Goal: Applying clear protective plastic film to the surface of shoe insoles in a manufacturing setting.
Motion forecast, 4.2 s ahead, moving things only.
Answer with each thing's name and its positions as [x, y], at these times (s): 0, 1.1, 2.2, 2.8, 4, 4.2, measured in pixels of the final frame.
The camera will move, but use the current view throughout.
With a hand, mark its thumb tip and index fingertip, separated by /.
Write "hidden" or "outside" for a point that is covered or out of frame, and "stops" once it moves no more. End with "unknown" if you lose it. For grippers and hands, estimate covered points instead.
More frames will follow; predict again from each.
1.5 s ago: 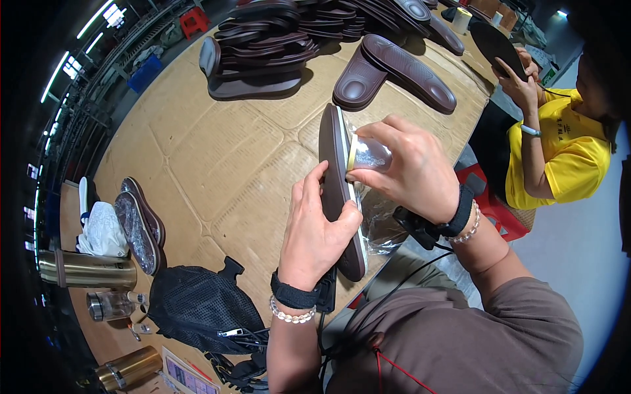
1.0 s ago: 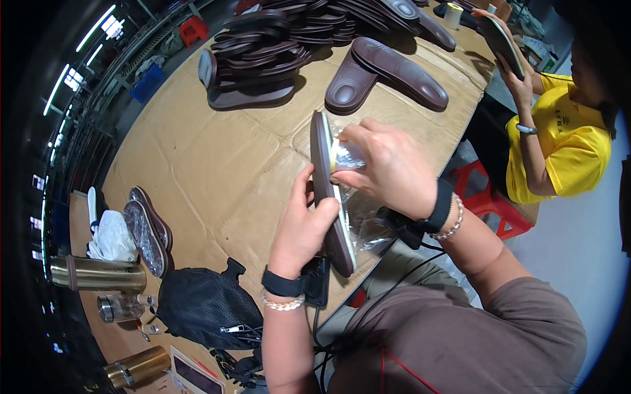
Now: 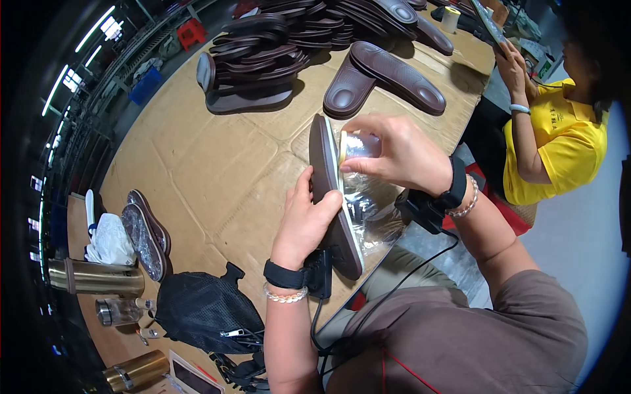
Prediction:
brown insoles with white edge: [333, 195] [333, 194] [329, 210] [326, 215] [333, 217] [337, 217]
roll of clear plastic film: [360, 147] [345, 147] [346, 171] [336, 169] [346, 170] [348, 166]
clear plastic film sheet: [370, 210] [372, 214] [366, 236] [366, 236] [371, 227] [376, 224]
left hand: [334, 193]/[316, 171] [336, 192]/[310, 173] [332, 215]/[311, 188] [327, 192]/[322, 178] [333, 204]/[306, 178] [334, 204]/[310, 176]
right hand: [346, 173]/[349, 138] [340, 163]/[344, 136] [344, 189]/[328, 150] [337, 185]/[323, 156] [339, 192]/[314, 145] [342, 188]/[328, 152]

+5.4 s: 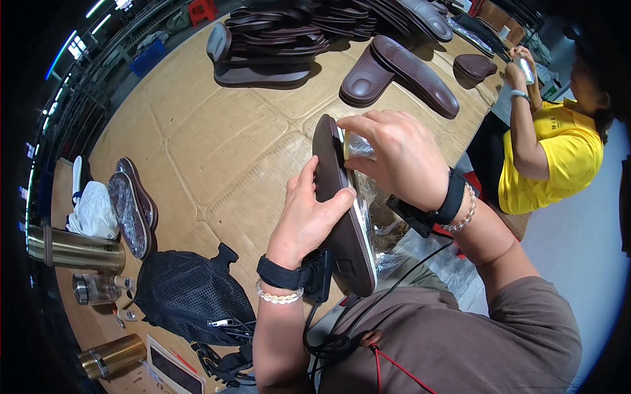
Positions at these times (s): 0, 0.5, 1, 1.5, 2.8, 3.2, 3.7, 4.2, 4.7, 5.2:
brown insoles with white edge: [343, 207] [340, 206] [339, 204] [338, 206] [332, 212] [327, 213] [334, 212] [337, 210] [337, 211] [332, 211]
roll of clear plastic film: [359, 146] [356, 144] [354, 144] [352, 144] [336, 145] [339, 140] [346, 140] [341, 132] stops
clear plastic film sheet: [383, 225] [379, 219] [378, 219] [377, 220] [368, 218] [363, 214] [372, 217] [375, 215] [375, 216] [370, 211]
left hand: [342, 192]/[314, 160] [345, 190]/[313, 162] [342, 189]/[312, 160] [335, 188]/[313, 159] [332, 167]/[311, 155] [324, 169]/[312, 156] [333, 174]/[310, 156] [332, 170]/[314, 154] [335, 171]/[315, 156] [330, 169]/[309, 155]
right hand: [355, 160]/[350, 130] [351, 159]/[332, 120] [352, 158]/[335, 123] [351, 161]/[336, 126] [337, 163]/[317, 127] [328, 163]/[313, 127] [345, 161]/[319, 124] [342, 153]/[323, 119] [341, 150]/[322, 118] [332, 151]/[315, 119]

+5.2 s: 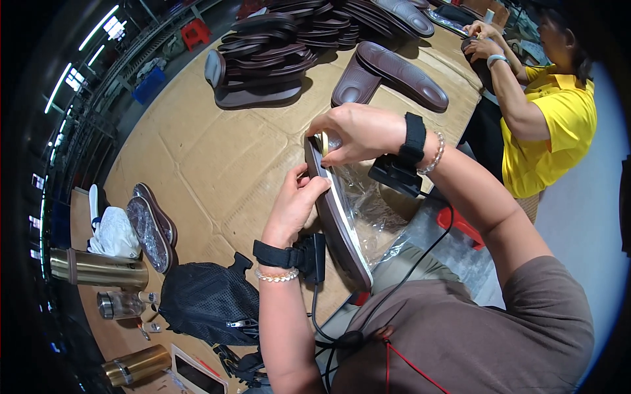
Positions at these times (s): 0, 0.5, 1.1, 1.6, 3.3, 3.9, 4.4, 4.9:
roll of clear plastic film: [331, 144] [328, 141] [326, 144] hidden [331, 143] [344, 128] [363, 109] [398, 66]
left hand: [328, 177]/[310, 166] [324, 166]/[312, 162] [322, 167]/[285, 143] [320, 174]/[303, 143] [327, 165]/[323, 165] [326, 166]/[322, 175] [339, 176]/[318, 179] [345, 170]/[324, 173]
right hand: [328, 160]/[310, 132] [325, 163]/[312, 134] [321, 162]/[303, 137] [303, 151]/[310, 130] [326, 161]/[318, 130] [320, 117]/[324, 118] [361, 73]/[355, 89] [404, 35]/[388, 54]

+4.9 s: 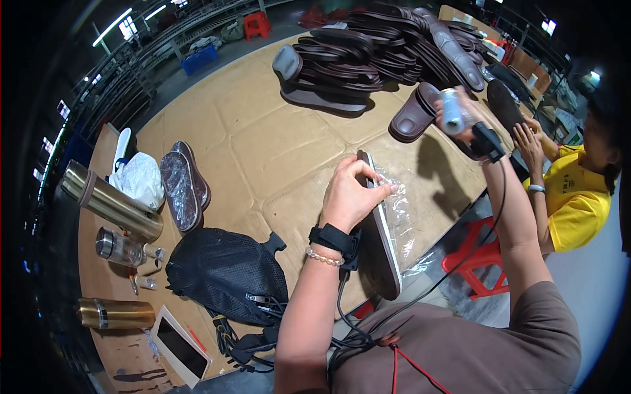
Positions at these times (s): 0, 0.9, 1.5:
brown insoles with white edge: [379, 229] [350, 225] [378, 240]
roll of clear plastic film: [452, 111] [395, 115] [395, 115]
clear plastic film sheet: [402, 219] [376, 223] [400, 228]
left hand: [390, 186]/[372, 183] [367, 184]/[352, 180] [379, 189]/[361, 189]
right hand: [462, 85]/[444, 99] outside [414, 302]/[433, 272]

